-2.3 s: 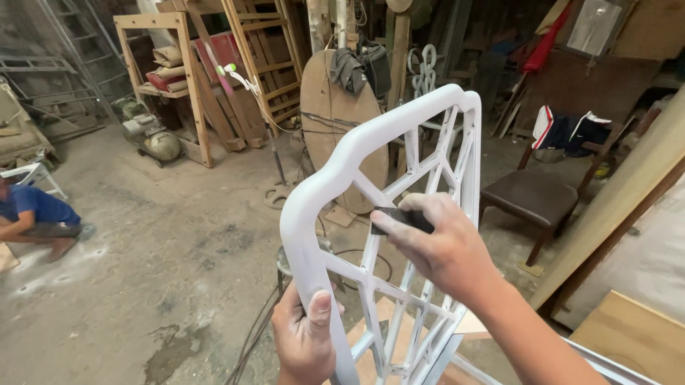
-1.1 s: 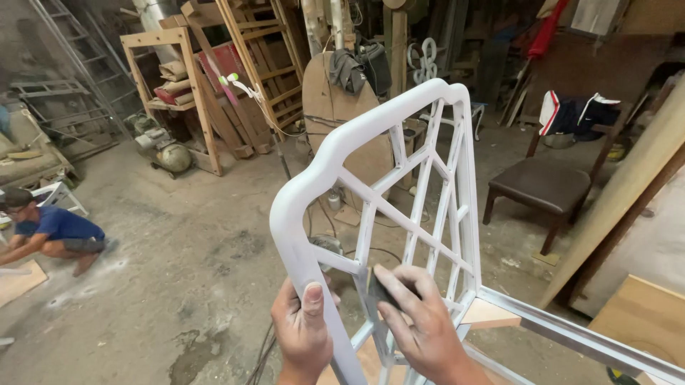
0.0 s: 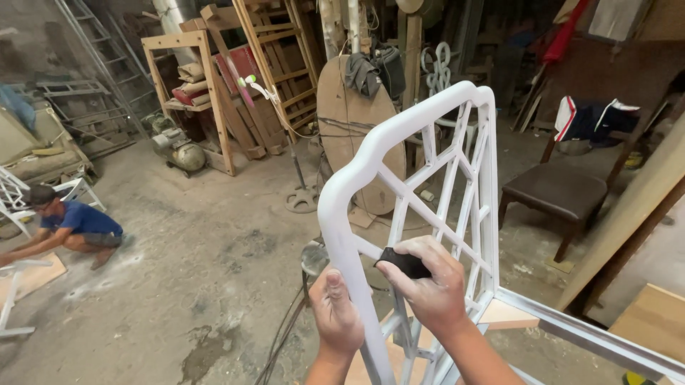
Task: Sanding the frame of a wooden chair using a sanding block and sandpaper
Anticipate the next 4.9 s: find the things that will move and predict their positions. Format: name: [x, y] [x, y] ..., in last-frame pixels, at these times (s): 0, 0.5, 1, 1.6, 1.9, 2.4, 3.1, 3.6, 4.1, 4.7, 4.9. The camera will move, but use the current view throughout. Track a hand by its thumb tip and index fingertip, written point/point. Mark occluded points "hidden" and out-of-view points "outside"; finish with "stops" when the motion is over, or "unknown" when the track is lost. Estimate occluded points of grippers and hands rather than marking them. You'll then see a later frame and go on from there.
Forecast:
small black sandpaper block: [402, 262] [390, 239] [464, 309] [483, 310] [521, 242] [495, 145] [501, 177] [506, 225] [497, 237] [507, 250] [494, 229]
left hand: [330, 277]/[365, 292] [331, 276]/[361, 289] [359, 188]/[343, 174] [420, 130]/[391, 152] [408, 121]/[383, 152] [406, 123]/[384, 151] [406, 120]/[382, 151] [401, 122]/[376, 153] [397, 120]/[372, 143] stops
right hand: [377, 263]/[394, 249] [367, 248]/[375, 232] [452, 317]/[456, 314] [472, 313]/[469, 294] [510, 244]/[508, 221] [491, 143]/[488, 128] [493, 172]/[493, 156] [506, 231]/[500, 214] [488, 237]/[493, 236] [496, 250]/[499, 251] [489, 229]/[499, 220]

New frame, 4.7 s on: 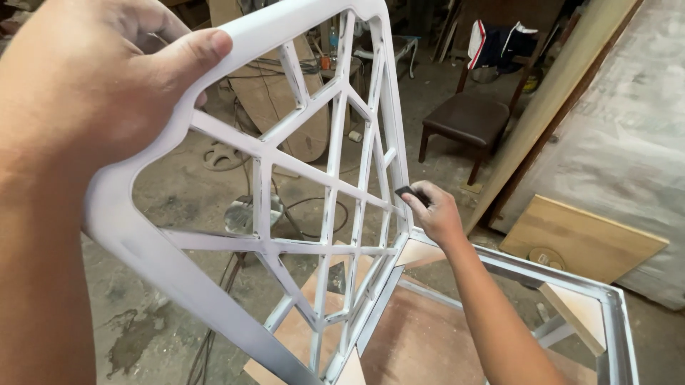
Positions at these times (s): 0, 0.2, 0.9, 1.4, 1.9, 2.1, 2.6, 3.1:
small black sandpaper block: [412, 195] [396, 176] [377, 198] [382, 202] [373, 197] [387, 207] [382, 202] [376, 207]
left hand: [225, 38]/[195, 77] [226, 39]/[195, 84] [226, 37]/[197, 75] [221, 32]/[201, 81] [225, 32]/[211, 77] [226, 33]/[210, 78] [218, 36]/[205, 75] [217, 34]/[203, 75]
right hand: [402, 196]/[405, 196] [391, 177]/[400, 165] [375, 204]/[366, 182] [374, 206]/[382, 204] [364, 200]/[367, 186] [377, 209]/[377, 197] [372, 206]/[373, 193] [367, 210]/[367, 200]

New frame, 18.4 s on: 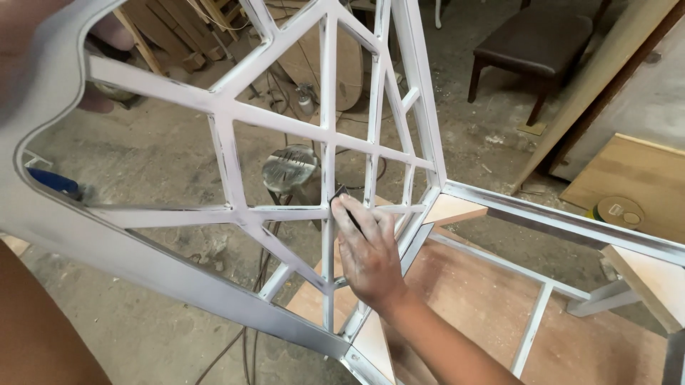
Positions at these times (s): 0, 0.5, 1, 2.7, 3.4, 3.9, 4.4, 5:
small black sandpaper block: [345, 203] [347, 214] [350, 190] [346, 143] [342, 146] [377, 117] [352, 175] [468, 211]
right hand: [342, 232]/[330, 204] [341, 236]/[330, 209] [356, 206]/[331, 189] [343, 147]/[333, 140] [342, 150]/[338, 149] [361, 134]/[358, 104] [345, 188]/[340, 164] [446, 220]/[434, 204]

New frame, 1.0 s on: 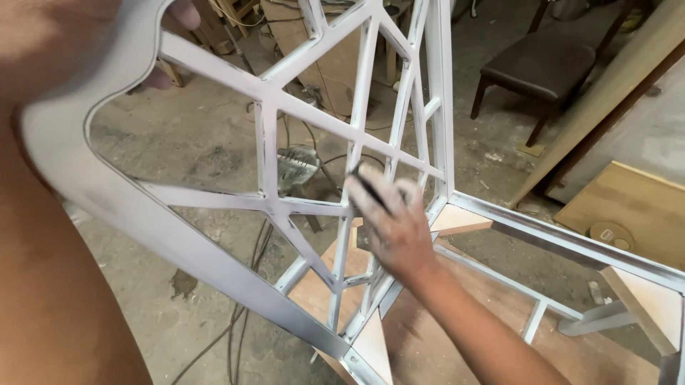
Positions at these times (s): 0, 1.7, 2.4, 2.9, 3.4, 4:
small black sandpaper block: [367, 187] [371, 139] [367, 142] [403, 117] [372, 171] [478, 217]
left hand: outside [106, 75]/[103, 97] unknown
right hand: [370, 204]/[350, 183] [367, 143]/[359, 135] [366, 145]/[362, 144] [385, 132]/[386, 103] [364, 184]/[362, 160] [456, 225]/[444, 208]

